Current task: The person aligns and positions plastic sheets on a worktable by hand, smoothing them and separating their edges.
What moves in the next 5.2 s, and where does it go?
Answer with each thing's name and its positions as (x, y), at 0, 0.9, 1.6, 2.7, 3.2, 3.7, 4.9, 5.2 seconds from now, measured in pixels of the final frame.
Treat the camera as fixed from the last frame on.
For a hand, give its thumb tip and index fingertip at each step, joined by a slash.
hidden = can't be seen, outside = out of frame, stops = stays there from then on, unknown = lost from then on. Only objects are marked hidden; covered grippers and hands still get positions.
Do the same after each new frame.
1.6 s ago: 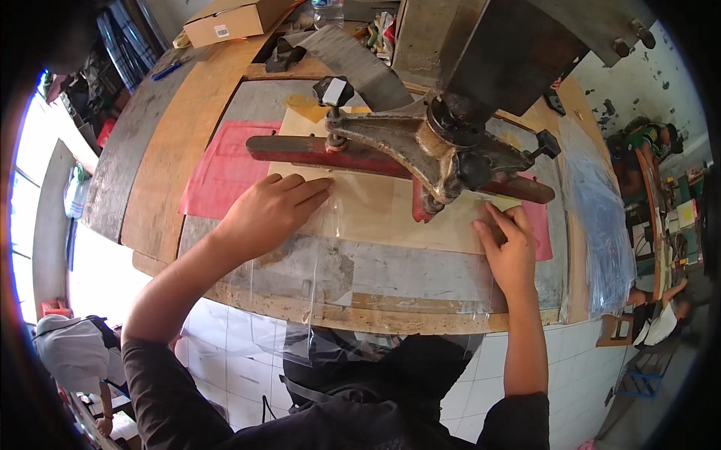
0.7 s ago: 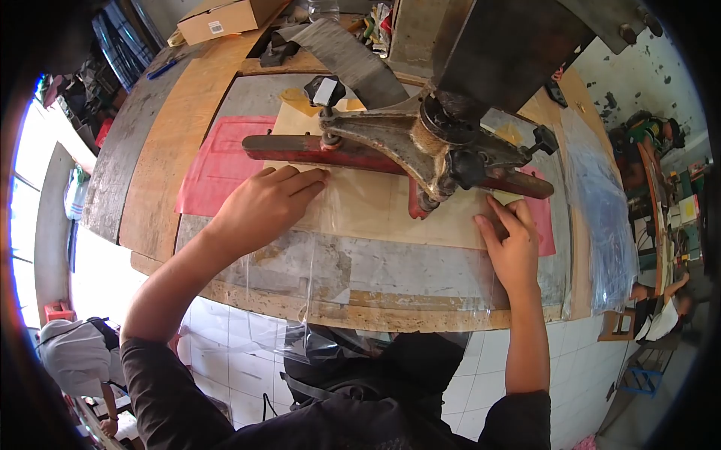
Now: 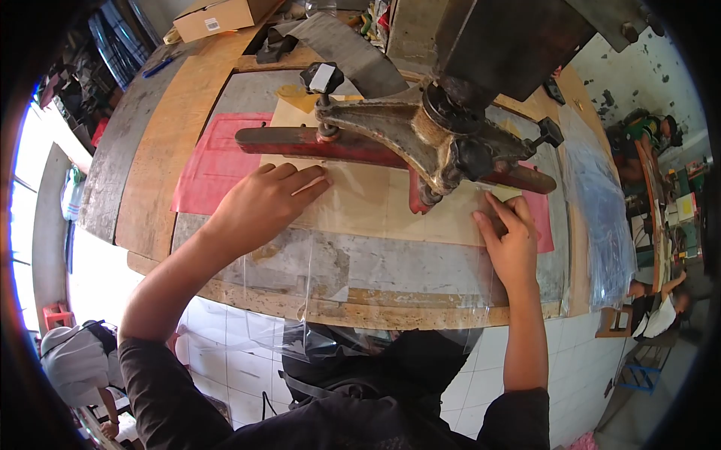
clear plastic sheet: (373, 264) (352, 270) stops
left hand: (294, 204)/(325, 180) (251, 226)/(266, 205) (134, 205)/(134, 199) (139, 209)/(137, 204) unknown
right hand: (477, 218)/(490, 195) (488, 249)/(496, 225) (534, 277)/(529, 278) (532, 278)/(527, 282) stops

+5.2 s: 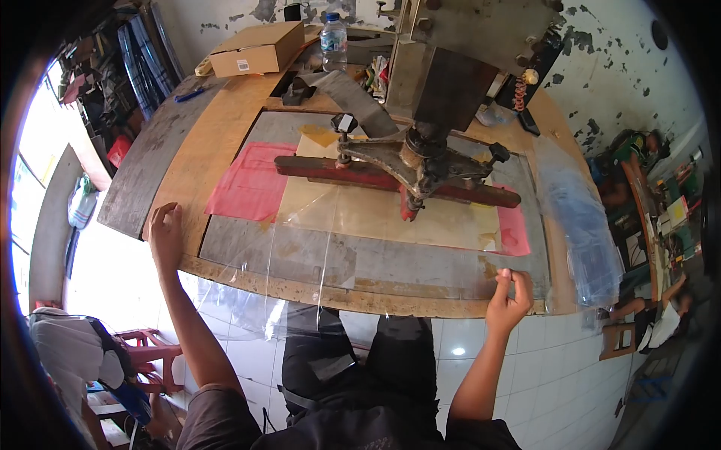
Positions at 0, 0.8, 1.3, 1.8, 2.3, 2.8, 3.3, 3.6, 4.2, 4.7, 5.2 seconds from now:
clear plastic sheet: (357, 265) (363, 283) (389, 294) (429, 321) (426, 320) (424, 322) (425, 325) (422, 329) (428, 314) (458, 325) (351, 236)
left hand: (176, 207)/(174, 206) (177, 213)/(175, 212) (178, 212)/(178, 209) (365, 344)/(365, 296) (339, 297)/(340, 301) (338, 296)/(338, 304) (341, 302)/(343, 301) (343, 308)/(342, 298) (349, 288)/(349, 264) (381, 318)/(381, 295) (265, 352)/(277, 341)
right hand: (504, 271)/(502, 275) (461, 232)/(474, 232) (505, 282)/(507, 269) (541, 307)/(540, 282) (559, 295)/(555, 266) (558, 295)/(555, 266) (559, 299)/(559, 270) (555, 298)/(554, 274) (581, 291)/(582, 272) (579, 281)/(578, 260) (368, 431)/(388, 397)

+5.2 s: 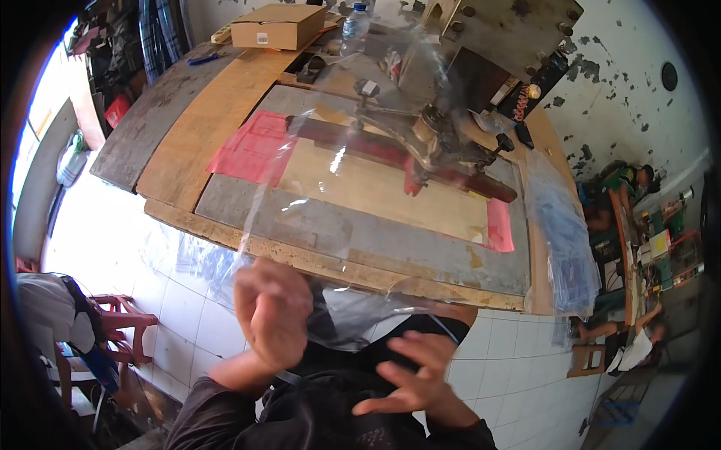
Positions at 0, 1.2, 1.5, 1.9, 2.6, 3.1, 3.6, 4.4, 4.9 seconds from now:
clear plastic sheet: (355, 202) (377, 285) (349, 281) (307, 262) (254, 263) (326, 271) (368, 291) (378, 327) (381, 325)
left hand: (266, 294)/(280, 284) (371, 302)/(369, 273) (370, 285)/(366, 251) (347, 292)/(348, 284) (143, 203)/(173, 189) (235, 216)/(230, 208) (335, 282)/(314, 266) (383, 336)/(388, 323) (390, 309)/(392, 296)
right hand: (360, 402)/(387, 360) (451, 273)/(449, 258) (435, 300)/(441, 284) (403, 353)/(397, 320) (347, 330)/(344, 317) (448, 313)/(450, 311) (446, 341)/(452, 331) (386, 347)/(397, 302) (394, 315)/(405, 290)

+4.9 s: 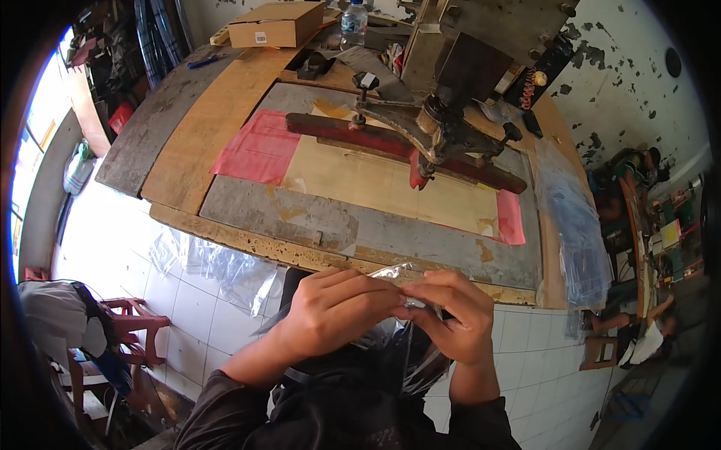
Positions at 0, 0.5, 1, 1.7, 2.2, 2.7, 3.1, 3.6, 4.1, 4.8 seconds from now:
clear plastic sheet: (385, 326) (390, 319) (406, 305) (406, 285) (410, 278) (397, 276) (397, 276) (395, 278) (393, 273) (394, 273)
left hand: (395, 310)/(395, 298) (390, 296)/(390, 279) (352, 279)/(350, 268) (335, 230)/(329, 224) (334, 210)/(334, 202) (338, 207)/(336, 178) (335, 204)/(334, 180) (329, 200)/(331, 178) (322, 191)/(323, 174) (323, 192)/(325, 175)
right hand: (399, 316)/(409, 291) (416, 291)/(421, 273) (452, 256)/(457, 248) (491, 239)/(488, 240) (503, 236)/(498, 235) (483, 226)/(478, 222) (486, 227)/(481, 225) (484, 231)/(481, 220) (479, 238)/(478, 226) (479, 237)/(485, 224)

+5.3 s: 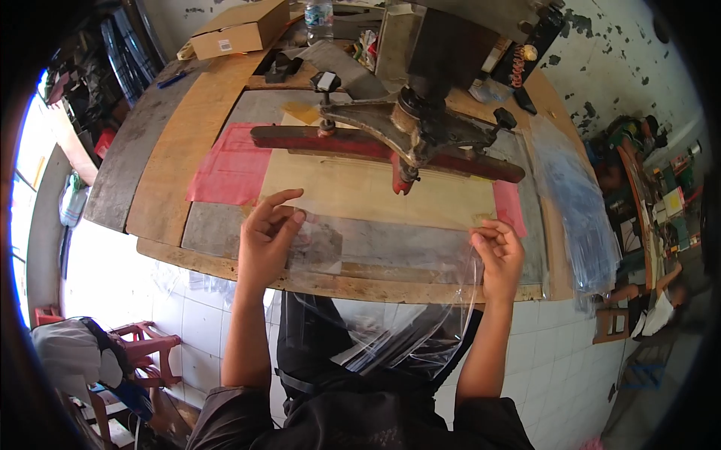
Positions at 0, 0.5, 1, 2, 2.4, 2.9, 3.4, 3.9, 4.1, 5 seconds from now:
clear plastic sheet: (383, 290) (386, 297) (386, 294) (387, 296) (383, 321) (384, 319) (396, 316) (396, 295) (398, 285) (392, 255)
left hand: (300, 215)/(298, 192) (307, 222)/(308, 198) (305, 218)/(306, 196) (303, 221)/(302, 196) (296, 278)/(295, 276) (292, 294)/(293, 292) (292, 252)/(298, 245) (309, 219)/(304, 200) (314, 207)/(309, 195) (316, 193)/(320, 182)
right hand: (476, 236)/(483, 222) (481, 231)/(489, 223) (484, 233)/(490, 224) (483, 246)/(483, 235) (485, 286)/(484, 281) (475, 294)/(475, 285) (503, 265)/(500, 263) (489, 224)/(487, 229) (478, 212)/(481, 215) (462, 200)/(463, 197)

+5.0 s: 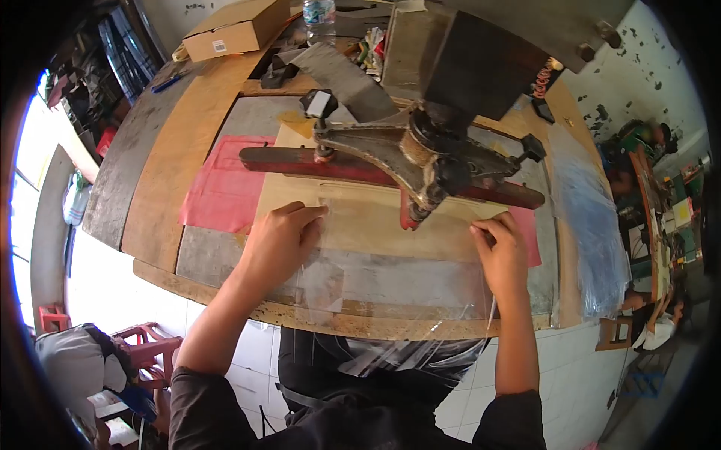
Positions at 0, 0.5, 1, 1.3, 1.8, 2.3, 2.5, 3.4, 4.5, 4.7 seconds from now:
left hand: (314, 224)/(319, 210) (315, 227)/(320, 209) (319, 214)/(324, 197) (322, 213)/(326, 195) (324, 213)/(327, 197) (323, 213)/(327, 196) (323, 213)/(327, 196) (324, 213)/(320, 192) (321, 220)/(322, 198) (313, 240)/(318, 217)
right hand: (476, 230)/(477, 226) (479, 236)/(476, 222) (481, 224)/(479, 213) (482, 223)/(481, 213) (482, 222)/(482, 214) (482, 219)/(482, 213) (482, 219)/(483, 212) (483, 220)/(483, 211) (482, 222)/(484, 215) (490, 242)/(489, 234)

